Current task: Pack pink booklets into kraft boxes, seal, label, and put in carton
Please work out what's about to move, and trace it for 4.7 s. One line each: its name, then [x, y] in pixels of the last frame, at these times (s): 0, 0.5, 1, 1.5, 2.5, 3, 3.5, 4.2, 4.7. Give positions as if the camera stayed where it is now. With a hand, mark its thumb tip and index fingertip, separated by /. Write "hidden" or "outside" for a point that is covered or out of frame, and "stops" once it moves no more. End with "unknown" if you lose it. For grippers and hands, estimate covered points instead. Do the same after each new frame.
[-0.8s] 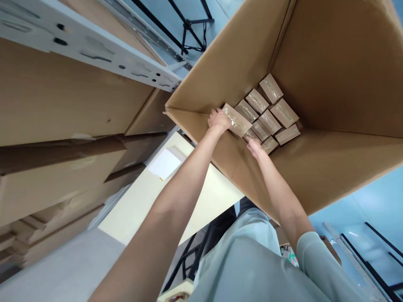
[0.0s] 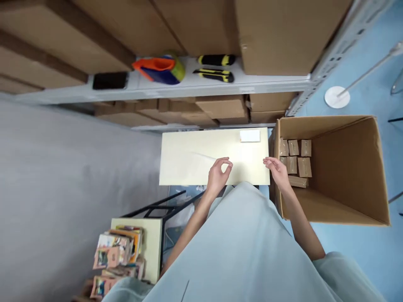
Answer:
pink booklet: [106, 257] [106, 257] [106, 257] [106, 257] [106, 257] [105, 262] [99, 268] [120, 245] [164, 199]
left hand: [229, 165]/[231, 166] [175, 179]/[175, 181] [133, 183]/[136, 186] [113, 225]/[114, 227] outside/[90, 298] [96, 278]/[94, 274] [90, 285]/[90, 280] [103, 260]/[109, 253] [131, 213]/[143, 209]
right hand: [267, 161]/[264, 159] [193, 173]/[199, 170] [156, 179]/[166, 176] [120, 204]/[134, 198] [74, 299]/[89, 284] [96, 269]/[104, 260] [91, 283]/[101, 274] [95, 263]/[107, 256] [160, 207]/[171, 194]

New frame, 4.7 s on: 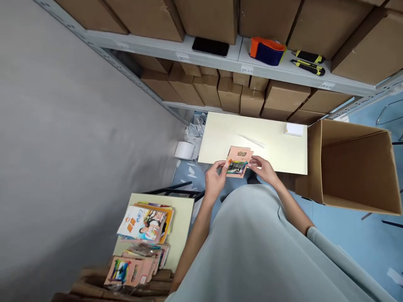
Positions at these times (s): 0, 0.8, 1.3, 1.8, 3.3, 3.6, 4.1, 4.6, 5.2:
pink booklet: [238, 162] [257, 133] [248, 130] [242, 136] [252, 136] [250, 131] [253, 131] [250, 137] [250, 132]
left hand: [228, 163]/[228, 165] [253, 126]/[250, 131] [240, 121]/[240, 128] [237, 129]/[238, 136] [249, 126]/[244, 132] [255, 128]/[246, 131] [248, 125]/[244, 127] [244, 124]/[245, 128] [243, 125]/[241, 135]
right hand: [248, 164]/[249, 158] [269, 129]/[268, 131] [255, 125]/[258, 128] [239, 130]/[245, 135] [263, 129]/[264, 131] [248, 136]/[251, 130] [260, 124]/[259, 131] [259, 128]/[257, 132] [258, 125]/[256, 138]

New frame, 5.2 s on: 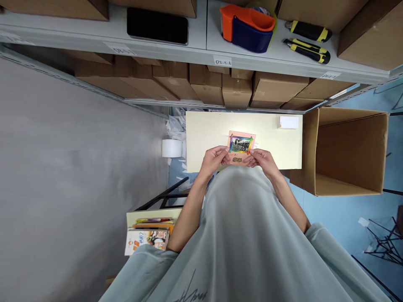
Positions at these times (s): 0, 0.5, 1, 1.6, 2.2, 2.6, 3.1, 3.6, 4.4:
left hand: [231, 148]/[230, 153] [229, 147]/[230, 149] [234, 156]/[229, 148] [245, 155]/[237, 151] [236, 149]/[235, 150] [232, 149]/[232, 152] [237, 150]/[232, 152] [233, 147]/[233, 154] [234, 153]/[228, 147]
right hand: [249, 149]/[248, 157] [250, 151]/[246, 151] [249, 154]/[249, 149] [236, 159]/[239, 146] [249, 151]/[246, 148] [249, 153]/[249, 155] [251, 151]/[249, 148] [253, 147]/[250, 154] [249, 154]/[245, 146]

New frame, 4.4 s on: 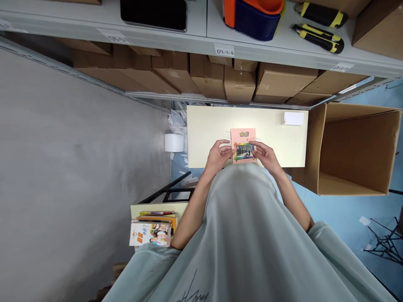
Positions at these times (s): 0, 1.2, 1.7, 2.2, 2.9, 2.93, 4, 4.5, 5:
pink booklet: [244, 146] [195, 118] stops
translucent white foam wrap sheet: [219, 139] [219, 139] [226, 146] [240, 148] [243, 147] [242, 147] [237, 146] [247, 147] [245, 149]
left hand: [236, 151]/[230, 143] [187, 129]/[187, 123] [208, 150]/[207, 146] [220, 148]/[223, 149] [218, 149]/[220, 150] [218, 149]/[220, 150] [219, 149]/[221, 150] [230, 153]/[231, 154] [249, 150]/[251, 150]
right hand: [251, 151]/[248, 143] [203, 130]/[202, 124] [257, 149]/[258, 149] [260, 150]/[258, 152] [264, 149]/[264, 148] [262, 149]/[263, 148] [258, 145]/[256, 148] [279, 140]/[275, 145] [292, 141]/[289, 143]

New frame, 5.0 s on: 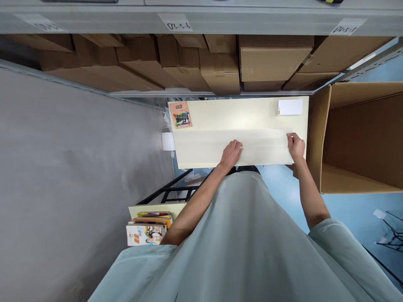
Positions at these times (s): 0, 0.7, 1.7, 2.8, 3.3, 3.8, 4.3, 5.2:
pink booklet: [181, 115] [181, 115] [180, 115] [264, 146] [271, 144] stops
translucent white foam wrap sheet: [236, 146] [226, 147] stops
left hand: [240, 148]/[243, 148] [185, 148]/[185, 146] [176, 125]/[174, 122] [256, 150]/[256, 152] [264, 147]/[263, 150] [263, 147]/[262, 151] [263, 147]/[262, 147] [263, 146]/[263, 142]
right hand: [289, 135]/[287, 137] [238, 140]/[238, 138] [186, 133]/[184, 126] [269, 148]/[268, 147] [277, 146]/[276, 144] [282, 143]/[280, 143] [282, 143]/[281, 145] [279, 141]/[280, 143]

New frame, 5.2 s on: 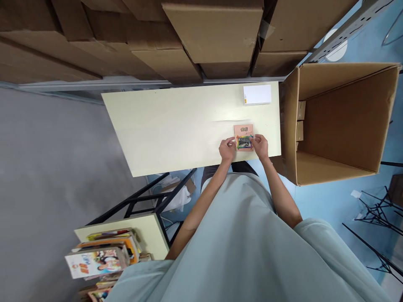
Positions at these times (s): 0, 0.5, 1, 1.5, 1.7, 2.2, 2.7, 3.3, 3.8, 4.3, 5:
pink booklet: [244, 138] [229, 137] [226, 137] [225, 137] [225, 137] [224, 138] [221, 138] [208, 140] [204, 140] [204, 140] [182, 145]
translucent white foam wrap sheet: [192, 148] [185, 146] [185, 148] [186, 147] [187, 147] [186, 147] [186, 147] [178, 148] [176, 149] [176, 150] [168, 151]
left hand: [233, 142]/[234, 138] [225, 141]/[227, 141] [215, 137]/[216, 139] [222, 139]/[222, 146] [221, 141]/[220, 142] [214, 143]/[215, 143] [211, 143]/[209, 137] [204, 137]/[211, 139] [191, 142]/[193, 141] [193, 148]/[197, 141] [173, 148]/[176, 146]
right hand: [250, 135]/[252, 137] [230, 143]/[230, 140] [236, 138]/[237, 134] [228, 141]/[226, 139] [229, 141]/[227, 139] [231, 138]/[233, 137] [227, 140]/[230, 139] [207, 145]/[208, 142] [214, 144]/[215, 142] [211, 143]/[213, 142] [188, 149]/[192, 145]

